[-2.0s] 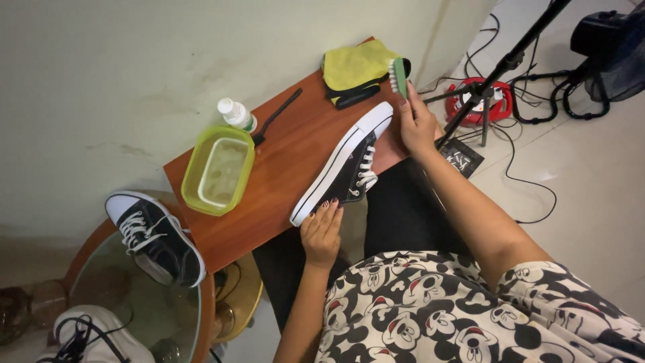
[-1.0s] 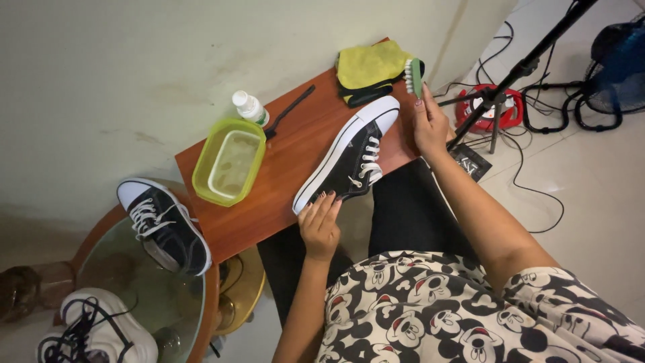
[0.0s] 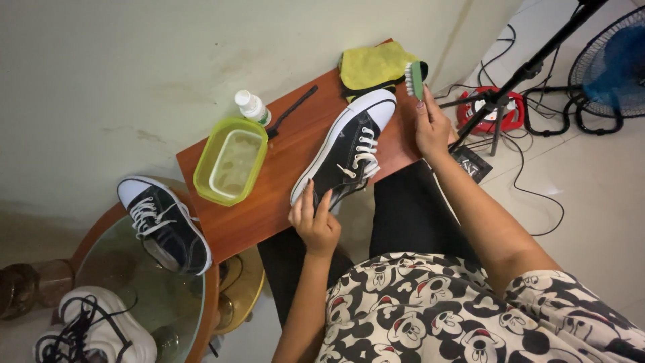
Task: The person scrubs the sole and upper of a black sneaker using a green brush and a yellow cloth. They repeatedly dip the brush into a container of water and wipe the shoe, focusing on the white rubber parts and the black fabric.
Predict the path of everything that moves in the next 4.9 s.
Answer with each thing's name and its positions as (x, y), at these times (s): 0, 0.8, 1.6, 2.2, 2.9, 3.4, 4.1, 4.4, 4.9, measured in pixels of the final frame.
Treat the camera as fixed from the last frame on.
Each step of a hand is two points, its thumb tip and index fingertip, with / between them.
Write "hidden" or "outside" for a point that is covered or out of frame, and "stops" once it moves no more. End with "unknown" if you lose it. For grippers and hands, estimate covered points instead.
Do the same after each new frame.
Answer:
black sneaker with white laces: (346, 153) (349, 156) (345, 173) (340, 178) (345, 167) (318, 192) (179, 256) (183, 270) (176, 281)
green scrub brush: (417, 87) (410, 89) (285, 128) (281, 128) (298, 125) stops
yellow and black cloth: (375, 69) (375, 69) (375, 69) (375, 69) (368, 73) (398, 105) (320, 161) (277, 188) (289, 161)
left hand: (318, 205)/(333, 193) (315, 209)/(336, 191) (328, 208)/(339, 200) (328, 208)/(338, 201) (304, 204)/(318, 193) (261, 211)/(273, 213) (119, 361)/outside (123, 352)/outside (118, 353)/outside
right hand: (420, 101)/(424, 84) (420, 100)/(422, 84) (333, 105)/(337, 108) (326, 106)/(332, 113) (375, 85)/(376, 66) (405, 123)/(415, 105) (319, 185)/(314, 159) (276, 222)/(265, 198) (295, 182)/(290, 162)

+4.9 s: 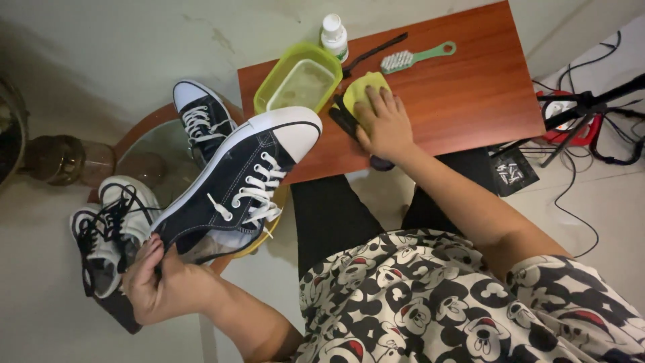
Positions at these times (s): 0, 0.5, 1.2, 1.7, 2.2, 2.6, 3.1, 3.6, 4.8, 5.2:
black sneaker with white laces: (234, 188) (233, 189) (215, 203) (198, 212) (190, 216) (199, 222) (238, 200) (256, 200) (407, 128) (405, 131)
yellow and black cloth: (363, 103) (332, 106) (358, 85) (362, 79) (303, 134) (308, 139) (505, 87) (388, 125) (516, 79) (505, 62)
left hand: (171, 238)/(159, 247) (166, 236)/(156, 250) (149, 261)/(140, 272) (134, 274)/(122, 287) (121, 279)/(111, 296) (133, 285)/(116, 297) (173, 245)/(162, 250) (191, 236)/(180, 232) (355, 161)/(370, 159) (353, 172)/(374, 169)
right hand: (358, 128)/(358, 106) (318, 141)/(314, 113) (356, 107)/(351, 85) (357, 102)/(353, 74) (303, 170)/(292, 148) (314, 170)/(296, 151) (484, 100)/(494, 79) (388, 152)/(374, 130) (501, 101)/(505, 82) (476, 30)/(473, 31)

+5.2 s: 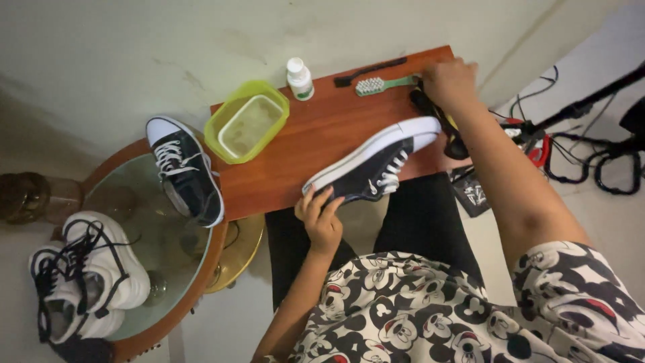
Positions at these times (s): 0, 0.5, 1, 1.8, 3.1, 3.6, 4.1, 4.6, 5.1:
black sneaker with white laces: (371, 163) (371, 166) (379, 166) (386, 167) (379, 167) (380, 165) (386, 163) stops
green scrub brush: (388, 84) (382, 89) (402, 57) (389, 177) (415, 145) (405, 156) (399, 163) (388, 175) (390, 171)
left hand: (324, 202)/(344, 199) (326, 205)/(335, 187) (329, 206)/(341, 187) (346, 214)/(351, 194) (358, 206)/(357, 197) (359, 205)/(364, 203) stops
right hand: (430, 73)/(427, 73) (397, 89)/(393, 85) (416, 68)/(418, 62) (403, 181)/(397, 168) (436, 142)/(431, 137) (424, 144)/(443, 158) (418, 160)/(412, 162) (400, 170)/(395, 171) (403, 164)/(404, 164)

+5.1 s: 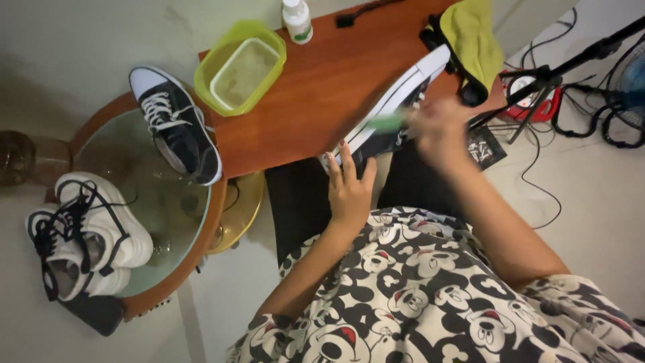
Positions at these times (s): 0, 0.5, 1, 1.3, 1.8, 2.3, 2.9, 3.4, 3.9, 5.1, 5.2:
green scrub brush: (396, 122) (422, 91) (437, 79) (436, 78) (414, 101) (390, 133) (428, 96) (437, 88) (456, 69) (426, 88) (461, 63)
left hand: (368, 161)/(371, 160) (369, 164)/(372, 160) (369, 163)/(371, 161) (369, 162)/(371, 160) (361, 170)/(373, 161) (366, 161)/(370, 160) (362, 161)/(367, 157) (350, 167)/(368, 158) (364, 164)/(370, 160) stops
right hand: (410, 115)/(410, 115) (444, 101)/(433, 91) (459, 84)/(449, 83) (453, 83)/(448, 79) (435, 104)/(424, 96) (416, 137)/(409, 134) (449, 92)/(437, 94) (458, 79)/(448, 79) (472, 67)/(468, 71) (442, 83)/(435, 84) (471, 63)/(468, 62)

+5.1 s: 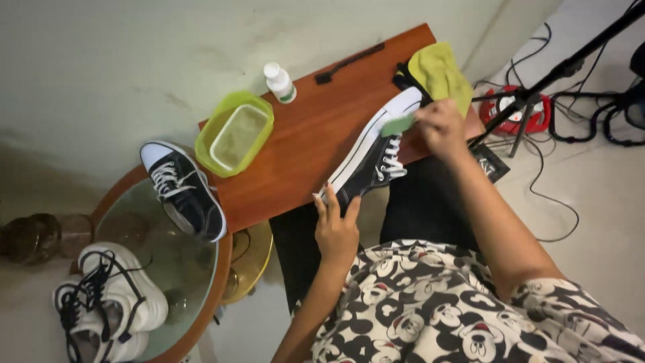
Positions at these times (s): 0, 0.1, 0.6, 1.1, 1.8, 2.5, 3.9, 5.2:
green scrub brush: (406, 123) (434, 97) (432, 100) (424, 104) (388, 124) (388, 124) (404, 116) (366, 170)
right hand: (420, 117)/(414, 119) (444, 96)/(441, 95) (447, 100)/(441, 99) (442, 104)/(435, 105) (405, 140)/(394, 127) (399, 144)/(395, 141) (412, 133)/(408, 115) (381, 180)/(387, 185)

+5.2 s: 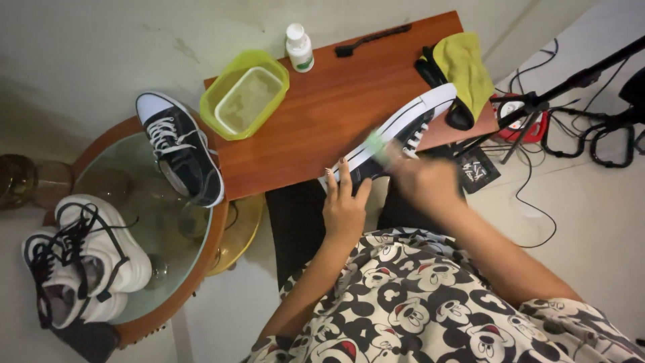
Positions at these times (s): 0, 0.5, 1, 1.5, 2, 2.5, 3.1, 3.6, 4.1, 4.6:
black sneaker with white laces: (391, 136) (387, 135) (385, 134) (390, 134) (392, 127) (392, 126) (397, 126) (388, 120) (389, 119) (366, 117)
green scrub brush: (382, 151) (390, 141) (401, 124) (405, 124) (376, 155) (373, 155) (384, 154) (457, 120) (464, 131) (472, 130)
left hand: (367, 182)/(368, 181) (364, 181)/(365, 178) (361, 180)/(367, 177) (361, 179)/(367, 172) (358, 178)/(366, 170) (360, 178)/(367, 169) (361, 177)/(369, 168) (335, 158)/(351, 150) (368, 167)/(363, 154) (337, 142)/(336, 149)
right hand: (396, 164)/(401, 170) (399, 154)/(399, 140) (407, 140)/(408, 127) (406, 138)/(405, 122) (388, 168)/(384, 160) (392, 169)/(389, 167) (394, 165)/(392, 157) (459, 135)/(464, 114) (466, 146)/(473, 127) (475, 146)/(482, 126)

